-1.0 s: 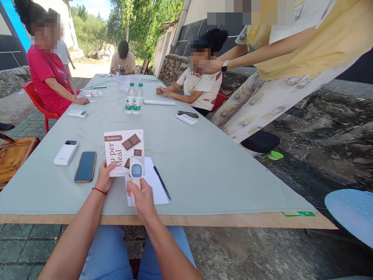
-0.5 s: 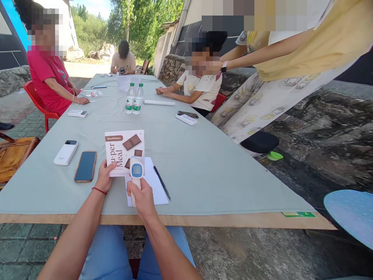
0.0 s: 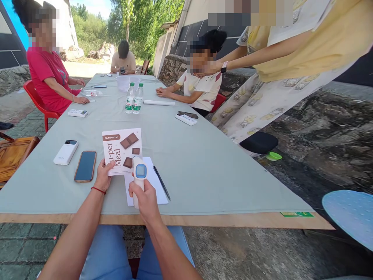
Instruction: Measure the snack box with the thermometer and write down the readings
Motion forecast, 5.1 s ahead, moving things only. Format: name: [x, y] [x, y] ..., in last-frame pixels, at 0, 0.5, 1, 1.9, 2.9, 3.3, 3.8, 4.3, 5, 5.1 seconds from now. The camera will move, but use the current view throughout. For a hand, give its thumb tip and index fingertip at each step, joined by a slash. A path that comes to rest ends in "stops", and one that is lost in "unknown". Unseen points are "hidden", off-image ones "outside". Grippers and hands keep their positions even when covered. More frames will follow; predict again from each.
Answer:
white and blue infrared thermometer: [139, 175] [148, 179] [158, 185] [182, 172] [188, 177] stops
black pen: [162, 183] [162, 183] [162, 183] [162, 183] [164, 209] [165, 202] [162, 202] [161, 202] [159, 198] [159, 198]
left hand: [115, 161]/[113, 157] [115, 161]/[112, 156] [114, 160]/[110, 156] [114, 160]/[109, 153] [116, 166]/[109, 173] [116, 167]/[110, 174] [115, 167]/[109, 173] [115, 166]/[108, 173] [114, 164]/[107, 154] [114, 163]/[106, 155]
right hand: [131, 182]/[131, 186] [134, 190]/[134, 192] [139, 195]/[139, 197] [174, 180]/[174, 175] [152, 201]/[149, 197] [147, 199]/[147, 201] [146, 200]/[145, 201] [146, 199]/[145, 203] [144, 196]/[142, 197] [144, 196]/[142, 198]

